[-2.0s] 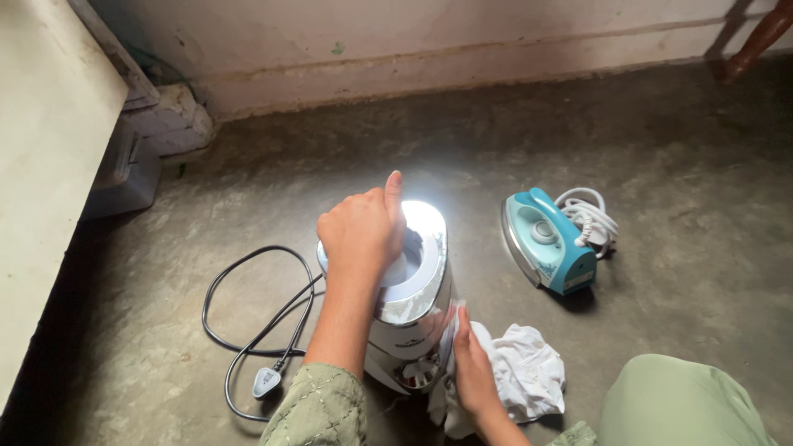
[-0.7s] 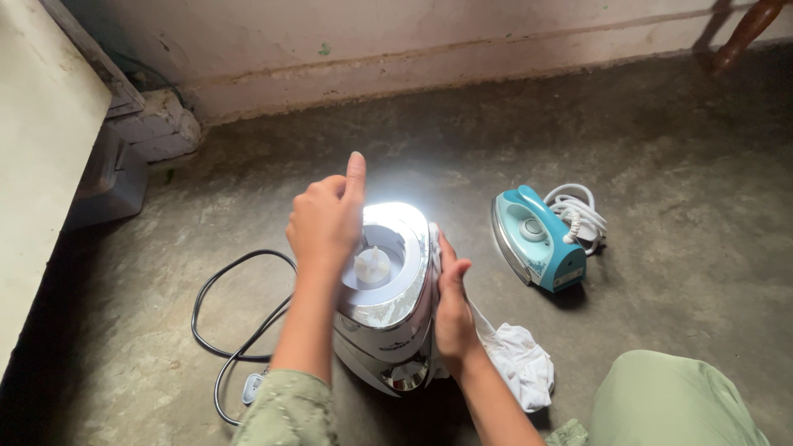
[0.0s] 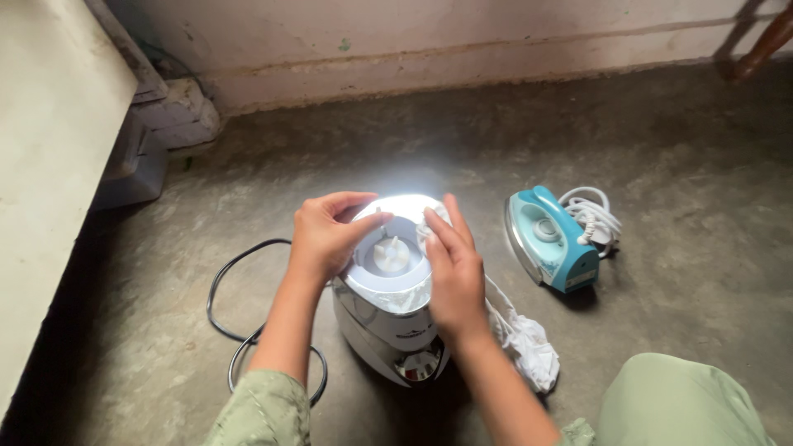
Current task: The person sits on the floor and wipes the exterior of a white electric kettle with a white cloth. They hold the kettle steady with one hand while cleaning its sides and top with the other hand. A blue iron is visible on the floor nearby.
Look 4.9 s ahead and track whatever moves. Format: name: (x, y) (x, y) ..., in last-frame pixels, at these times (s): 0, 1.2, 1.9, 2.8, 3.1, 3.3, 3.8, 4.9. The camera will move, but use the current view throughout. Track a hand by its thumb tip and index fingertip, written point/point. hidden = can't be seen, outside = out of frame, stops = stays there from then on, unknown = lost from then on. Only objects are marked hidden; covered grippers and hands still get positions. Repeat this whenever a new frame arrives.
white cloth: (525, 347) (517, 350) (487, 352) (436, 332) (433, 342) (430, 309) (424, 314) (446, 307)
right hand: (432, 236)/(422, 209) (467, 239)/(452, 207) (466, 311)/(459, 284) (417, 371)/(452, 300) (442, 362)/(457, 302) (419, 338)/(437, 287) (442, 311)/(439, 292) (456, 235)/(444, 216)

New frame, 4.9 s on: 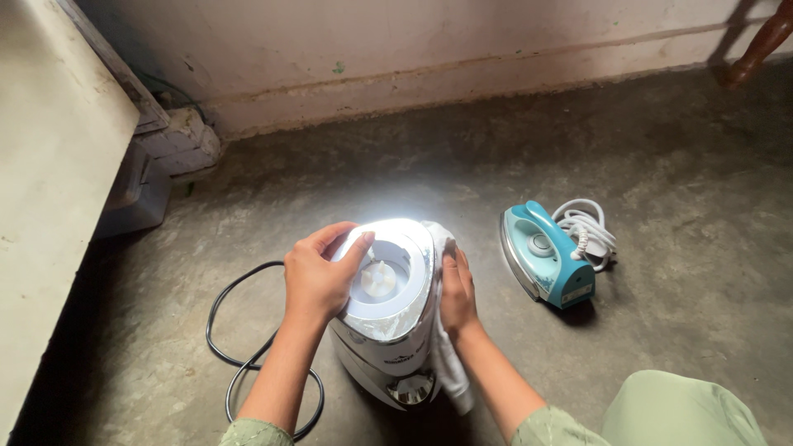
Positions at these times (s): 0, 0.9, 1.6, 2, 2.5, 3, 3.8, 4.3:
white cloth: (445, 328) (442, 341) (443, 319) (442, 360) (441, 326) (458, 349) (436, 339) (430, 323)
right hand: (452, 255)/(440, 236) (456, 277)/(449, 261) (453, 242)/(440, 227) (467, 299)/(457, 292) (456, 247)/(440, 227) (460, 276)/(451, 283) (411, 372)/(441, 333) (425, 341)/(439, 296)

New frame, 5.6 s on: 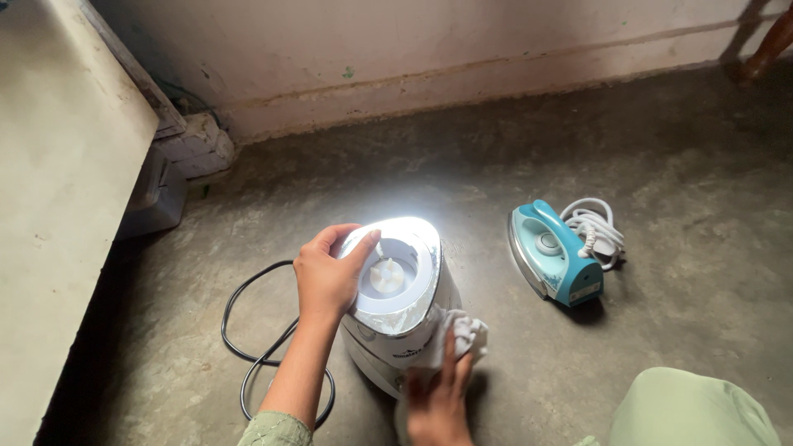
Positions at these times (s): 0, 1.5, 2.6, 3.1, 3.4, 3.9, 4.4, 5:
white cloth: (456, 341) (449, 327) (453, 295) (459, 314) (460, 337) (435, 338) (448, 337) (520, 400)
left hand: (374, 234)/(361, 233) (358, 230)/(353, 228) (358, 231)/(354, 229) (357, 229)/(352, 227) (355, 231)/(351, 230) (353, 232)/(349, 229) (351, 234)/(347, 230) (385, 281)/(330, 264)
right hand: (415, 374)/(444, 344) (410, 381)/(462, 258) (436, 371)/(451, 257) (441, 369)/(452, 276) (440, 375)/(449, 309) (437, 381)/(442, 292) (411, 368)/(463, 291) (499, 378)/(484, 327)

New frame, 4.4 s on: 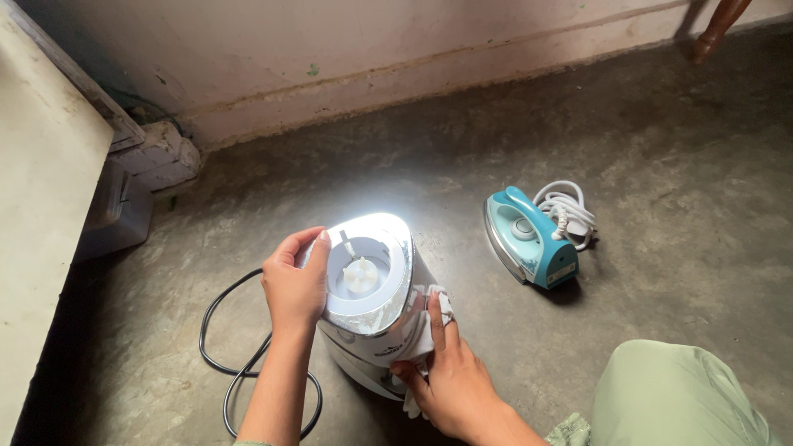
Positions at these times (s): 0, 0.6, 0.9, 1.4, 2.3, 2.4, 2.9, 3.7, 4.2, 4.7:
white mixer grinder base (kettle-like appliance): (370, 306) (383, 303) (378, 306) (383, 346) (343, 346) (354, 350) (372, 366) (372, 351) (356, 368) (364, 355)
white cloth: (425, 334) (503, 391) (545, 339) stops
black power cord with plug: (239, 364) (239, 364) (239, 364) (239, 364) (239, 364) (239, 364) (306, 294) (337, 266) (285, 284) (224, 168)
left hand: (324, 235)/(320, 232) (361, 281)/(304, 267) (360, 296)/(301, 292) (385, 379)/(310, 345) (299, 346)/(326, 277) (293, 363)/(323, 286) (352, 416)/(354, 375) (362, 414)/(357, 385) (355, 396)/(367, 362) (342, 398)/(353, 354)
right hand: (394, 368)/(442, 286) (484, 369)/(467, 319) (445, 332)/(449, 291) (454, 284)/(439, 292) (420, 405)/(402, 395) (417, 360)/(420, 349) (347, 289)/(340, 254) (449, 235)/(449, 232) (246, 366)/(212, 329) (331, 155)/(334, 140)

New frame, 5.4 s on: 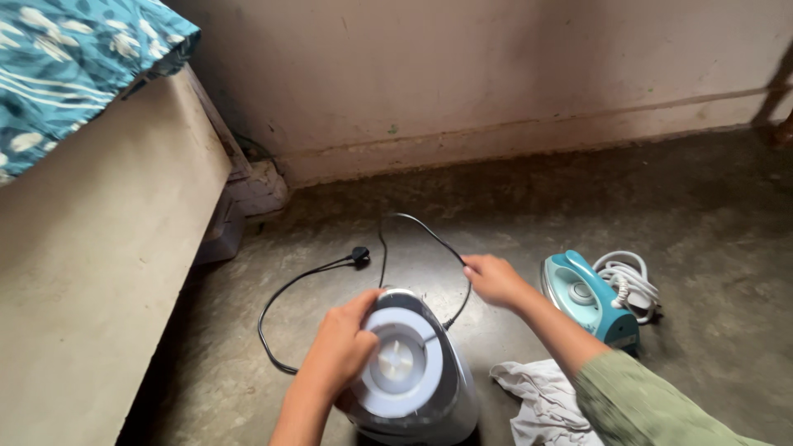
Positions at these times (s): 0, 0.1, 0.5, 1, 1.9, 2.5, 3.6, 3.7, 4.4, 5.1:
white mixer grinder base (kettle-like appliance): (409, 369) (405, 359) (405, 341) (417, 355) (419, 353) (422, 354) (421, 355) (422, 355) (413, 349) (410, 347)
black power cord with plug: (382, 248) (404, 252) stops
left hand: (366, 334)/(384, 292) (366, 316)/(382, 278) (367, 299)/(385, 261) (377, 310)/(401, 271) (418, 280)/(393, 284) (418, 278)/(396, 283) (402, 270)/(397, 283) (413, 277)/(399, 280) (409, 274)/(400, 280) (404, 271)/(398, 281)
right hand: (466, 271)/(459, 260) (480, 288)/(473, 278) (502, 362)/(501, 358) (476, 390)/(472, 381) (467, 339)/(463, 338) (466, 340)/(458, 332) (496, 324)/(496, 330) (497, 325)/(492, 327) unknown

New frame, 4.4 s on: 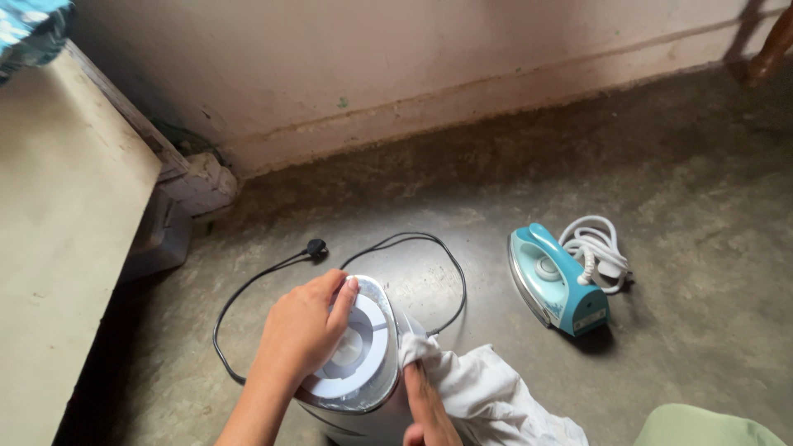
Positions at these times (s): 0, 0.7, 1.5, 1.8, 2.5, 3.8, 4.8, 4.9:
white cloth: hidden hidden hidden hidden (492, 425) (513, 417) stops

